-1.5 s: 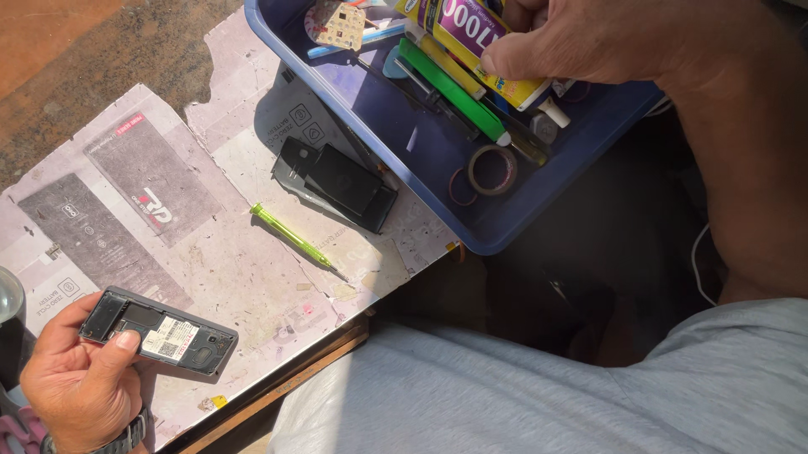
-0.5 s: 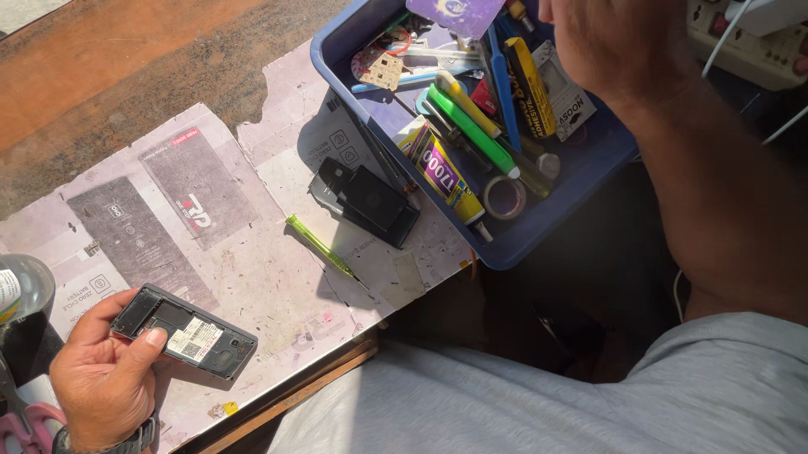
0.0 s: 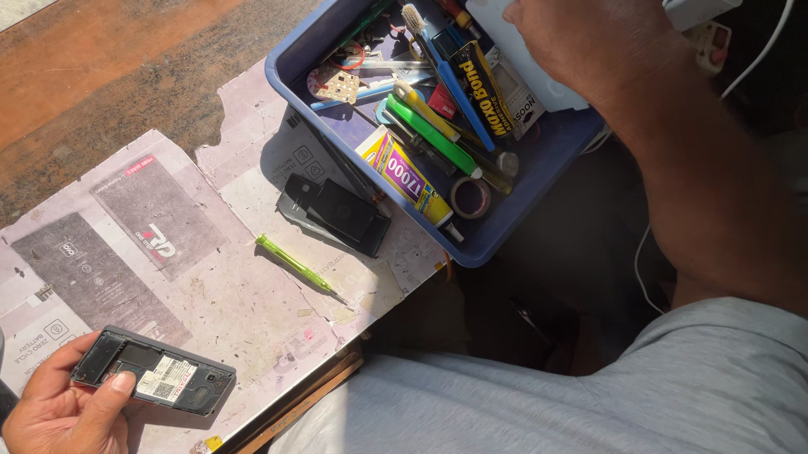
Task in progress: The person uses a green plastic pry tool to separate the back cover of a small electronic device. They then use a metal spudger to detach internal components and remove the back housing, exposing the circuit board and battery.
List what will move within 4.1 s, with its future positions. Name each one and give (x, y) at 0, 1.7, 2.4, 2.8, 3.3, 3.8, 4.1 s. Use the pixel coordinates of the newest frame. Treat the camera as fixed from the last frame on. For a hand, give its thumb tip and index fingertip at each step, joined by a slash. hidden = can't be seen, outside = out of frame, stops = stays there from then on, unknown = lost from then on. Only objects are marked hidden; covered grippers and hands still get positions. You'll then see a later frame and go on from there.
black phone with open back: (154, 373) (153, 369) (153, 365) (156, 362) (164, 358) stops
green pen-shaped tool with white tip: (432, 135) (432, 135) (432, 135) (423, 115) (453, 121) (413, 162) (413, 162)
yellow-handled cutter knife: (428, 112) (428, 112) (428, 112) (428, 112) (434, 96) (403, 140) (403, 140)
blue toothbrush: (452, 83) (511, 62) hidden hidden hidden hidden hidden
yellow and black Maxo Bond pack: (484, 93) (514, 112) hidden hidden hidden hidden hidden
pale blue plastic sheet: (530, 57) hidden hidden (567, 63) stops
left hand: (122, 372)/(103, 340) (126, 369)/(102, 338) (125, 365)/(104, 337) (127, 361)/(109, 332) (135, 358)/(117, 330) (136, 363)/(122, 331) (132, 366)/(116, 334)
right hand: (507, 11)/(538, 7) (478, 75)/(489, 45) unknown

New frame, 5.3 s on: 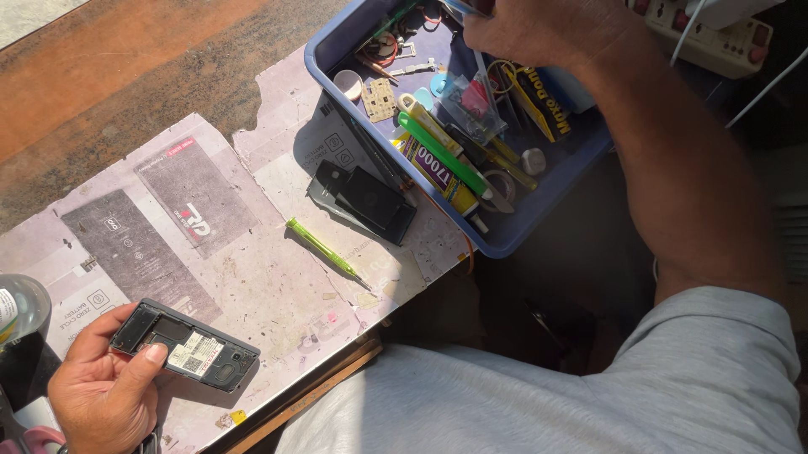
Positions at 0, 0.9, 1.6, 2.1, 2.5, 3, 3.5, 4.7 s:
blue toothbrush: hidden (491, 44) (491, 44) (491, 44) (496, 78) (400, 136) stops
white NOOSY packet: hidden hidden hidden (530, 99) (548, 124) (467, 148) (455, 160) (455, 160)

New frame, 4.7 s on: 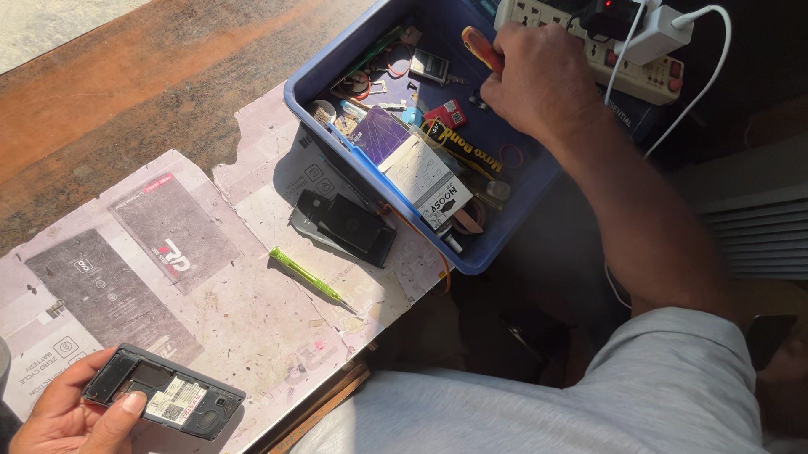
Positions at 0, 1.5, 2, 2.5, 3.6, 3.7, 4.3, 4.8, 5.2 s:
yellow and purple T7000 glue tube: (415, 198) (415, 198) (415, 198) (415, 198) (415, 198) (415, 198) (427, 195) (490, 144) (410, 212)
green pen-shaped tool with white tip: (418, 178) (418, 178) (418, 178) (418, 178) (412, 156) (421, 143) hidden hidden (451, 101)
yellow-handled cutter knife: (407, 153) (407, 153) (407, 153) (407, 153) (405, 135) (405, 135) hidden hidden hidden
white NOOSY packet: (425, 182) (425, 182) (448, 161) (486, 118) (478, 132) stops
left hand: (130, 390)/(114, 354) (132, 394)/(114, 365) (127, 393)/(105, 373) (126, 397)/(101, 372) (125, 400)/(103, 375) (125, 399)/(103, 375) (126, 399)/(102, 375) (127, 399)/(104, 371) (129, 402)/(111, 364)

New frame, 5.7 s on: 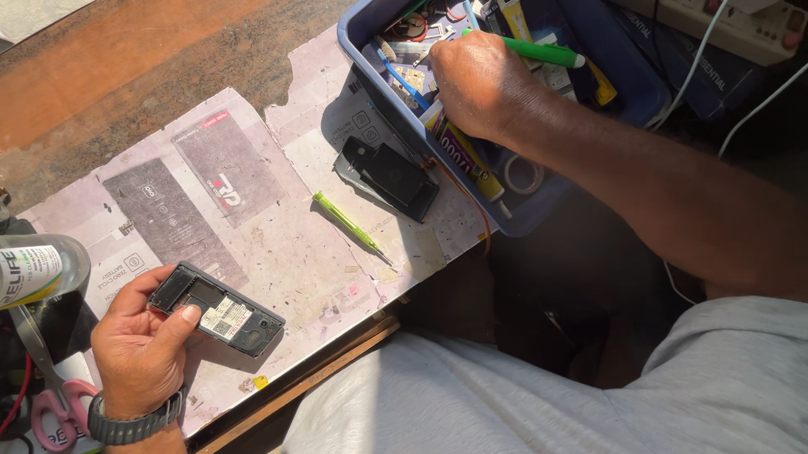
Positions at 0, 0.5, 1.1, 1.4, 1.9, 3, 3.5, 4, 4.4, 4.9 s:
black phone with open back: (217, 311) (237, 317) (225, 322) (231, 320) (245, 313) (243, 318) stops
flat black pry tool: hidden hidden (435, 90) (273, 306) (270, 290) (271, 283) (268, 290) (264, 292) (244, 303) (254, 306)
left hand: (190, 309)/(174, 270) (217, 311)/(208, 273) (218, 314)/(199, 276) (227, 312)/(205, 285) (238, 310)/(216, 286) (237, 314)/(221, 291) (227, 311)/(219, 286) (223, 313)/(214, 283) (222, 309)/(214, 271) (224, 315)/(215, 276)
right hand: (457, 89)/(453, 76) (439, 112)/(442, 85) (425, 76)/(434, 72) (267, 300)/(274, 286) (268, 283)/(271, 267) (271, 286)/(275, 276) (262, 289)/(264, 284) (259, 293)/(263, 289) (251, 301)/(249, 304) (259, 305)/(254, 300)

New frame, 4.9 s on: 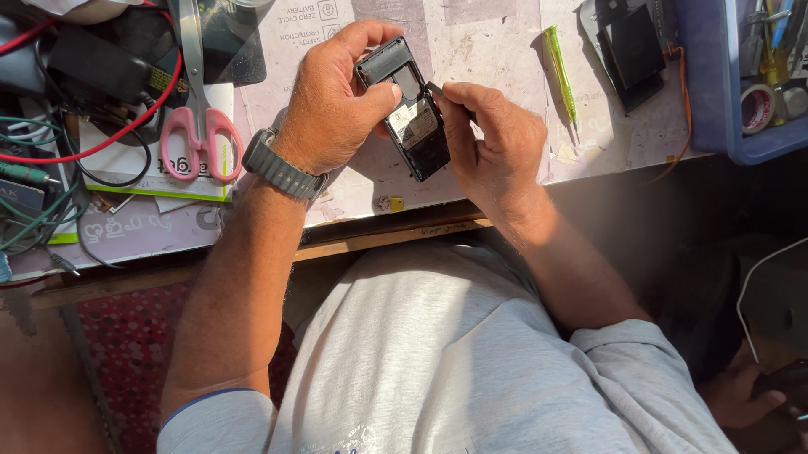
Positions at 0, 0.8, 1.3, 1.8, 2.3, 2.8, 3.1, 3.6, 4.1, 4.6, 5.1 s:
black phone with open back: (404, 110) (405, 116) (407, 115) (404, 122) (402, 115) (409, 120) (407, 123) (401, 117) (409, 123) (406, 134) (403, 132)
flat black pry tool: (444, 96) (451, 114) (445, 112) (438, 111) (439, 105) (439, 100) (435, 103) (431, 97) (427, 90) (435, 100) (436, 100)
left hand: (393, 91)/(403, 39) (390, 102)/(407, 48) (406, 76)/(406, 52) (402, 79)/(402, 57) (400, 72)/(397, 51) (405, 79)/(407, 56) (409, 82)/(407, 57) (406, 83)/(403, 57) (406, 88)/(401, 60) (408, 91)/(407, 71) (405, 83)/(405, 62)
right hand: (445, 98)/(453, 88) (453, 119)/(462, 112) (448, 127)/(445, 110) (447, 108)/(448, 108) (444, 106)/(439, 102) (450, 116)/(452, 105) (446, 116)/(449, 105) (438, 111)/(436, 92) (443, 88)/(439, 92) (447, 90)/(443, 87) (450, 95)/(444, 88)

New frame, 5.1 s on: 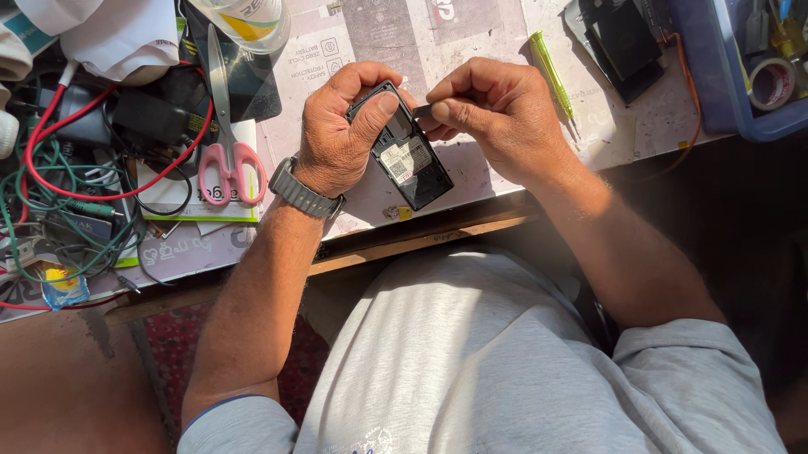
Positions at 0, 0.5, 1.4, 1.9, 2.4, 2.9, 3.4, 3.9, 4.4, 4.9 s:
black phone with open back: (401, 145) (400, 143) (401, 135) (392, 133) (389, 137) (396, 138) (379, 136) (389, 139) (382, 142) (381, 142)
flat black pry tool: (427, 111) (429, 109) (427, 115) (413, 112) (424, 96) (402, 88) (399, 83) (396, 78) hidden hidden
left hand: (394, 101)/(397, 81) (394, 97)/(399, 80) (390, 93)/(392, 75) (387, 91)/(389, 74) (377, 94)/(393, 89) (352, 73)/(396, 90) (341, 87)/(388, 90) (409, 120)/(397, 88) (400, 109)/(389, 100) (396, 122)/(391, 98)
right hand: (439, 105)/(434, 99) (441, 104)/(436, 98) (438, 121)/(436, 112) (425, 120)/(422, 112) (428, 110)/(431, 95) (410, 98)/(417, 84) (389, 98)/(389, 80) (412, 88)/(410, 74) (399, 92)/(399, 82) (401, 106)/(384, 86)

